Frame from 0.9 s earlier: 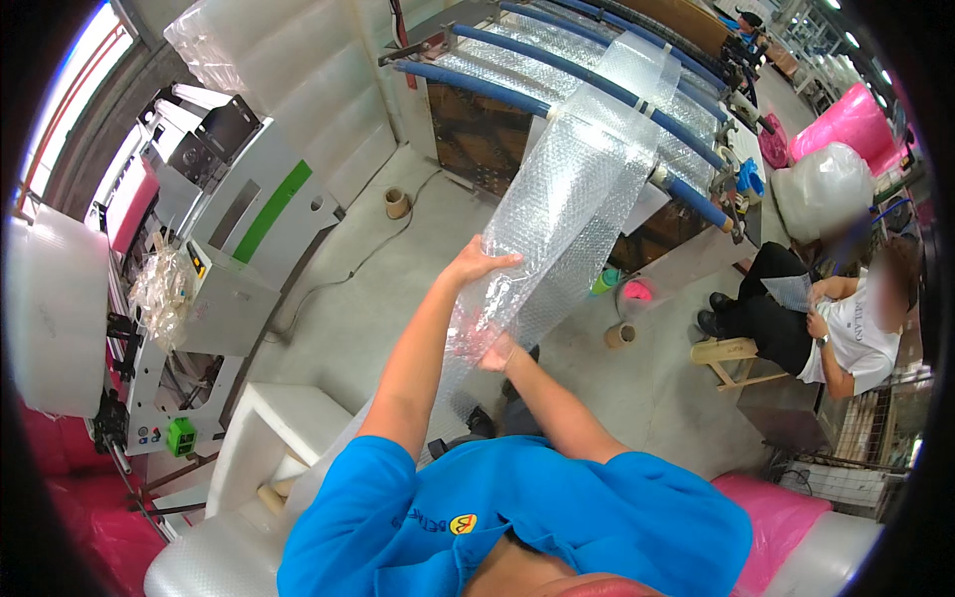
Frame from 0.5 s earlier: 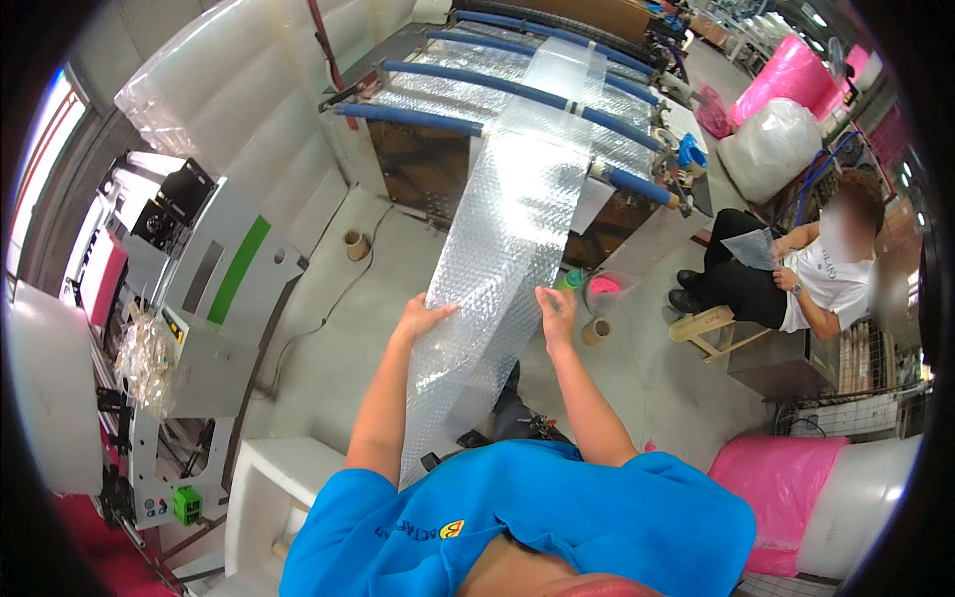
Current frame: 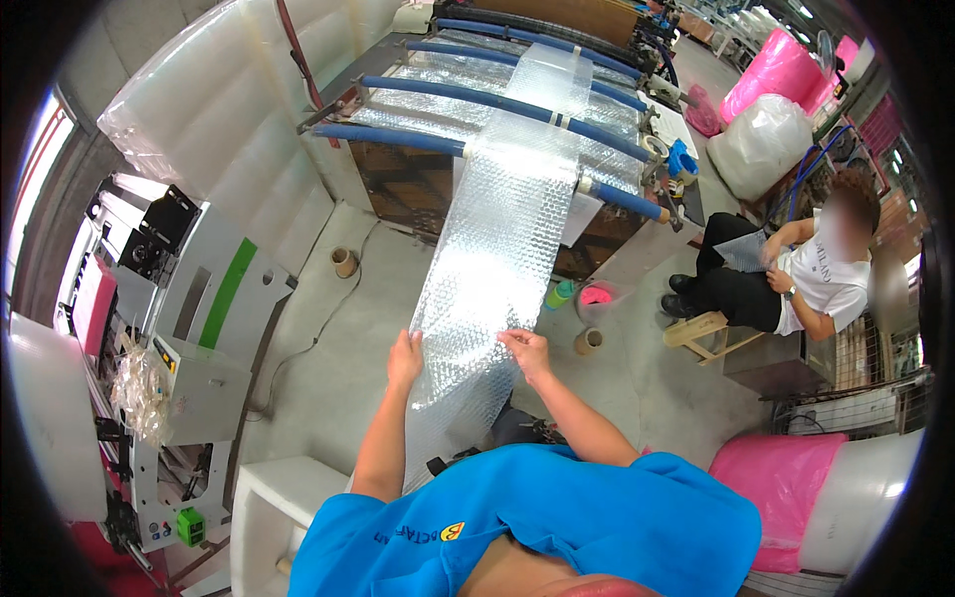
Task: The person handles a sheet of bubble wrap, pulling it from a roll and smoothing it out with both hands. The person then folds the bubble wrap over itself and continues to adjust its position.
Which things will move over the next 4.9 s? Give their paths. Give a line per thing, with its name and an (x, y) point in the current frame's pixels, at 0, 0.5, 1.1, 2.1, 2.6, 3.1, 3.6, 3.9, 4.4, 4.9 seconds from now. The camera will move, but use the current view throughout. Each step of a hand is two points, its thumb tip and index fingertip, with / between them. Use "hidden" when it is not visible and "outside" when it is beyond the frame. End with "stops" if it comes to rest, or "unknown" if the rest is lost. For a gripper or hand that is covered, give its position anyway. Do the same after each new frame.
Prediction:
long clear bubble wrap sheet: (492, 266) (505, 241) (500, 225) (475, 288) (485, 284) (491, 266) (501, 257) (503, 249) (489, 274) (467, 307)
left hand: (418, 334)/(410, 338) (442, 298)/(433, 305) (455, 284)/(445, 271) (395, 334)/(393, 342) (405, 341)/(399, 348) (428, 356)/(413, 353) (448, 302)/(431, 306) (459, 253)/(441, 257) (432, 362)/(415, 357) (409, 356)/(396, 350)
right hand: (502, 335)/(504, 337) (511, 296)/(522, 307) (519, 266)/(522, 266) (498, 350)/(494, 343) (496, 361)/(493, 353) (496, 371)/(487, 360) (517, 316)/(506, 309) (532, 264)/(523, 257) (501, 373)/(491, 368) (492, 373)/(484, 356)

